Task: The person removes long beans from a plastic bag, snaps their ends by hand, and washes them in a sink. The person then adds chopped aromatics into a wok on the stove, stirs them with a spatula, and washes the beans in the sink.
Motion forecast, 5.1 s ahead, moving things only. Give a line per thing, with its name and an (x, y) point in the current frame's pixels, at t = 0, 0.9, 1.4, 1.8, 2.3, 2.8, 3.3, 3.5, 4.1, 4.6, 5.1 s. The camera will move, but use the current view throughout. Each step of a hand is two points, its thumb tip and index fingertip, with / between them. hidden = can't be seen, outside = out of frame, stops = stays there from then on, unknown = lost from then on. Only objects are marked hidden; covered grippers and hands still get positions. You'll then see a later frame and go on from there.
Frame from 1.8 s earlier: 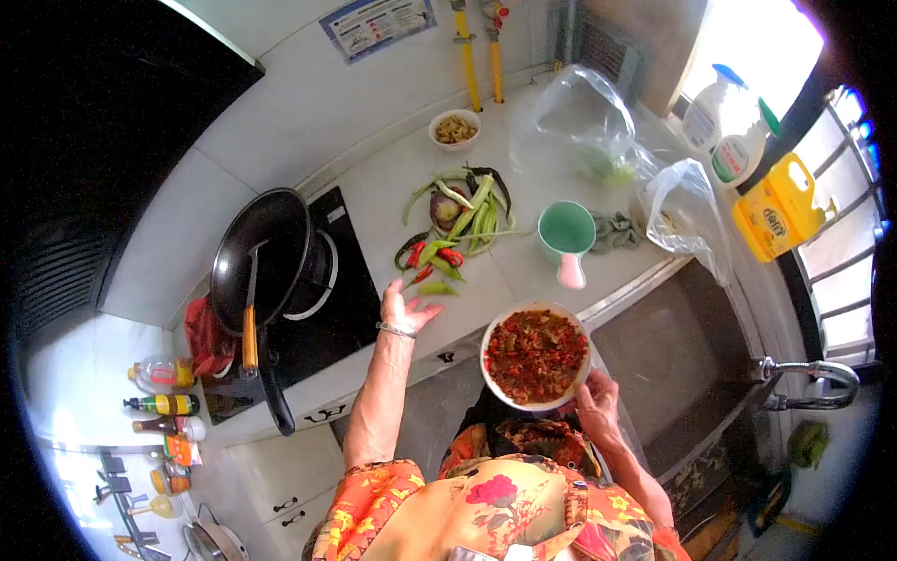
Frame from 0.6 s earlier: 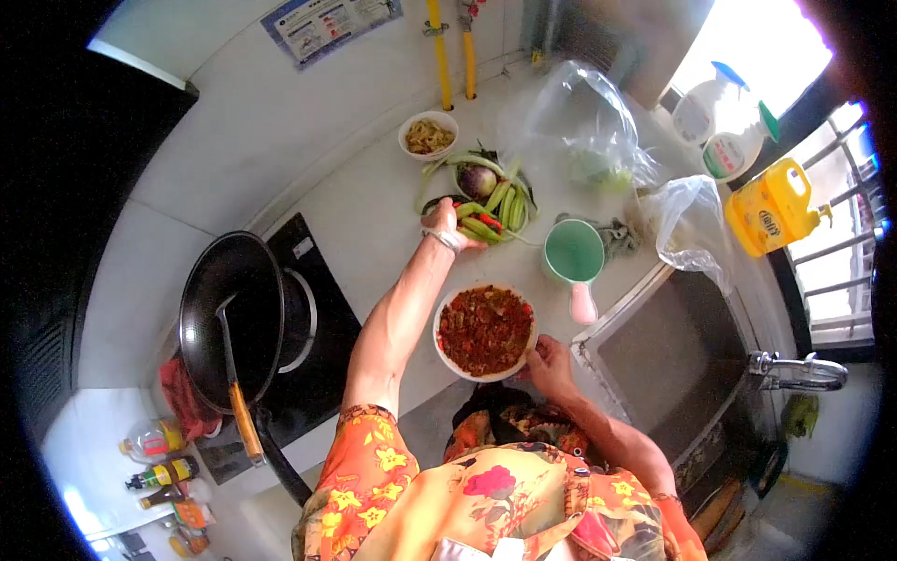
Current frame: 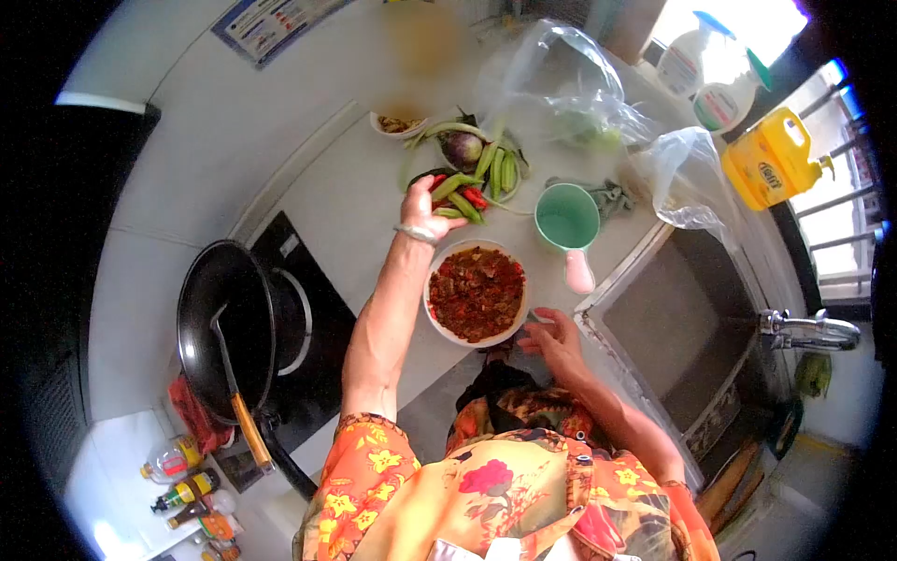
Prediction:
heap of red and green chilies: (458, 196) (483, 210) stops
clear plastic bag: hidden (734, 524) (734, 524) (734, 524) (734, 524) (734, 524) (734, 524) (734, 524) (734, 524) (734, 524) (747, 510)
left hand: (431, 175)/(452, 175) (685, 351)/(689, 339) (691, 339)/(687, 330) (699, 346)/(696, 336) (747, 402)/(746, 388) (743, 436)/(741, 421) (733, 420)/(735, 409) (741, 426)/(744, 416) (756, 463)/(759, 445) (774, 471)/(777, 453) (763, 509)/(768, 502)
right hand: (535, 325)/(536, 312) (663, 354)/(664, 355) (651, 368)/(652, 354) (687, 386)/(700, 366) (750, 439)/(755, 433) (721, 394)/(727, 386) (696, 410)/(705, 394) (716, 419)/(722, 401) (726, 446)/(741, 426) (745, 471)/(763, 457) (740, 528)/(751, 527)

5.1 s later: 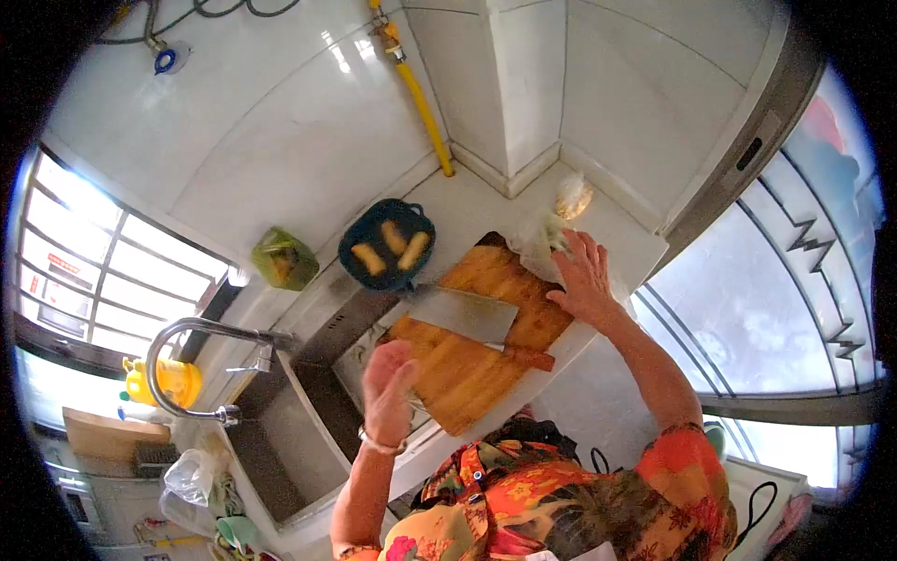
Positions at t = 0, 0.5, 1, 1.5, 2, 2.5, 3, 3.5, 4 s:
clear plastic bag: (549, 250) (576, 270) (570, 259) (558, 258) (571, 274) (578, 272) (487, 325) (286, 470) (265, 505)
bunch of long beans: (578, 268) (570, 254) (565, 257) (557, 261) (571, 276) (569, 268) (482, 327) (298, 477) (271, 506)
left hand: (410, 364)/(405, 347) (548, 293)/(534, 286) (554, 280)/(539, 270) (547, 292)/(531, 267) (549, 301)/(547, 286) (546, 296)/(543, 281) (425, 396)/(424, 365) (284, 509)/(270, 484) (270, 538)/(269, 514)
right hand: (555, 289)/(558, 257) (568, 311)/(572, 309) (586, 300)/(587, 283) (572, 276)/(570, 264) (606, 278)/(613, 260) (612, 232)/(610, 231) (457, 262)/(456, 263) (199, 483)/(203, 486) (179, 503)/(184, 506)

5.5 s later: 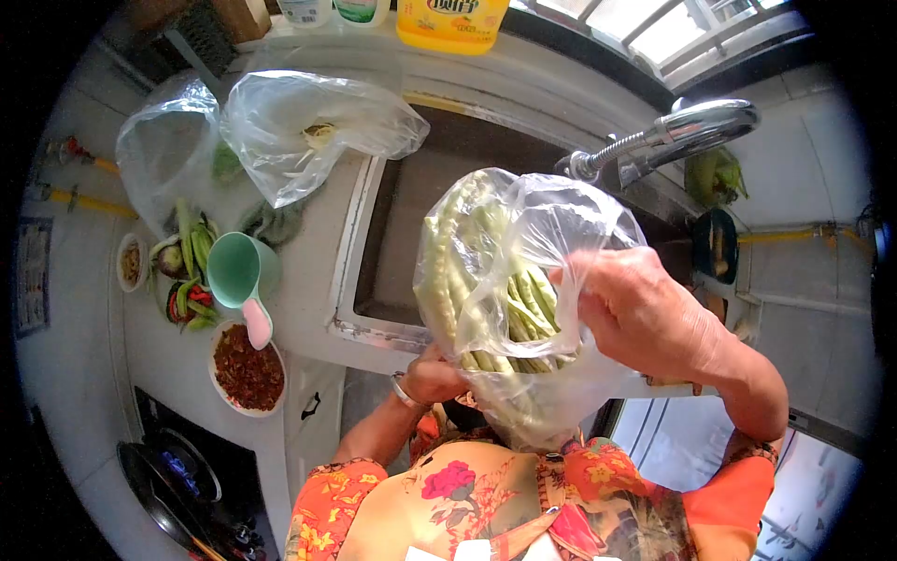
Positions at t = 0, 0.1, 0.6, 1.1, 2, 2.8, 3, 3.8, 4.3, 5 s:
clear plastic bag: (521, 302) (517, 302) (505, 307) (520, 306) (519, 307) (568, 326) (563, 337) (486, 296) (481, 287) (433, 319)
bunch of long beans: (505, 302) (499, 302) (483, 302) (500, 300) (498, 291) (502, 307) (502, 310) (463, 292) (463, 280) (520, 280)
left hand: (457, 381)/(492, 329) (448, 383)/(484, 327) (472, 388)/(489, 330) (493, 380)/(504, 298) (474, 333)/(472, 327) (610, 363)/(598, 329) (575, 323)/(579, 269) (492, 191)/(480, 198) (498, 175)/(465, 173) (368, 228)/(382, 241)
right hand: (580, 296)/(575, 289) (587, 309)/(575, 303) (529, 323)/(531, 294) (525, 380)/(499, 295) (511, 353)/(482, 296) (530, 359)/(503, 319) (517, 353)/(498, 308) (465, 336)/(476, 249) (469, 353)/(477, 281) (522, 342)/(501, 274)

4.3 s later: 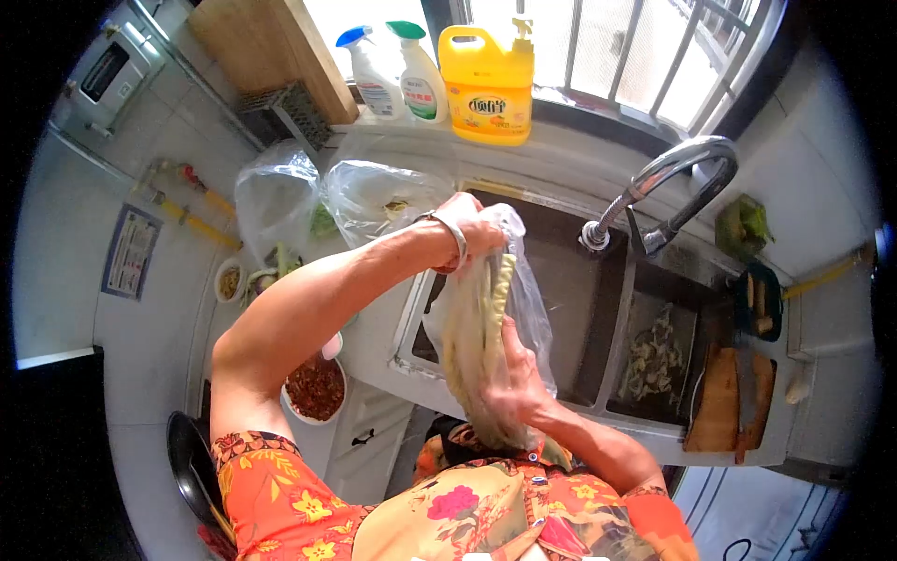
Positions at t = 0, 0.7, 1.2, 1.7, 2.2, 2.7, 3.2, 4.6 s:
clear plastic bag: (491, 323) (469, 344) (437, 352) (438, 338) (438, 327) (437, 302) (437, 326) (395, 447)
bunch of long beans: (486, 323) (533, 332) (518, 341) (543, 316) (547, 295) stops
left hand: (504, 241)/(484, 240) (418, 277)/(427, 287) (381, 320)/(388, 330) (392, 341)/(385, 322) (394, 324)/(386, 299) (410, 314)/(414, 288) (399, 329)/(406, 307) (333, 478)/(335, 456)
right hand: (476, 371)/(489, 319) (525, 372)/(516, 320) (517, 325)/(505, 301) (540, 283)/(536, 285) (550, 274)/(577, 268) (417, 357)/(416, 339) (419, 358)/(420, 343) (541, 390)/(527, 311)

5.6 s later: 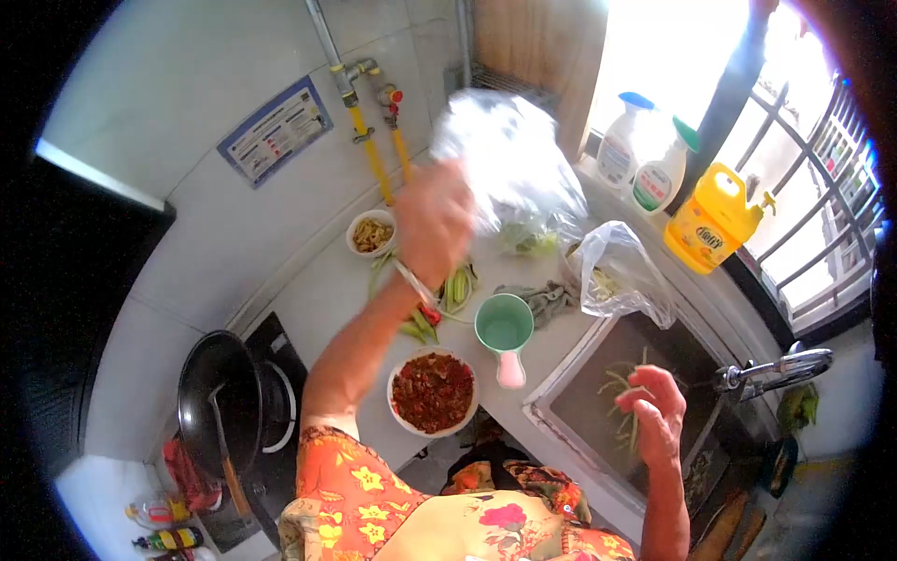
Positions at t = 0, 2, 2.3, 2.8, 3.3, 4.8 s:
clear plastic bag: (502, 157) (506, 186) (487, 182) stops
thin long bean: hidden (458, 315) (458, 315) (467, 321) (477, 267) (800, 319)
pale green long bean: hidden hidden hidden (402, 246) (402, 246) (686, 350)
left hand: (463, 203)/(474, 173) (503, 211)/(501, 201) (491, 210)/(496, 190) (445, 318)/(446, 313) (441, 284)/(440, 281) (422, 247)/(420, 246)
right hand: (642, 403)/(640, 372) (618, 401)/(619, 396) (613, 400)/(613, 396) (587, 394)/(586, 389) (575, 388)/(574, 384) (798, 363)/(790, 354)

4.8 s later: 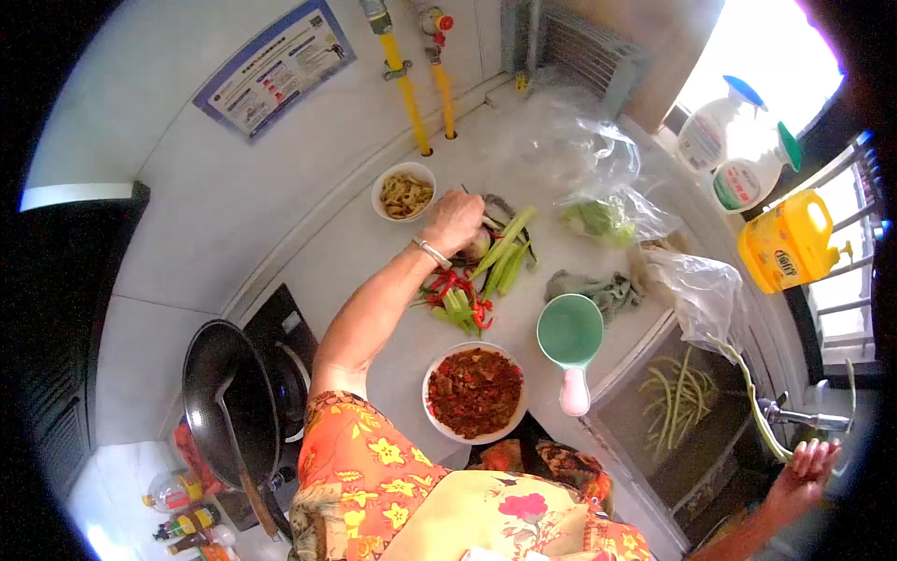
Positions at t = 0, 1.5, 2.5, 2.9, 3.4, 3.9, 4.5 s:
thin long bean: (849, 407) (840, 291) (861, 403) (860, 390) (859, 395) (858, 409) (856, 413)
pale green long bean: (757, 410) (820, 336) (756, 423) (751, 422) (752, 424) (748, 436) (748, 438)
pale green long bean: (489, 222) (757, 372) (813, 407) (808, 397) (808, 400) (806, 414) (801, 421)
pale green long bean: hidden hidden (486, 200) (493, 201) (495, 205) (624, 218) (621, 248)
left hand: (472, 219)/(470, 217) (765, 373)/(770, 352) (461, 200)/(463, 196) (473, 195)/(474, 191) (462, 156)/(465, 142) (570, 217)/(566, 203) (563, 238)/(564, 238)
right hand: (835, 452)/(833, 442) (782, 351)/(797, 343) (828, 432)/(839, 421) (832, 423)/(837, 413) (829, 428)/(836, 418) (828, 441)/(833, 435) (824, 447)/(830, 439)

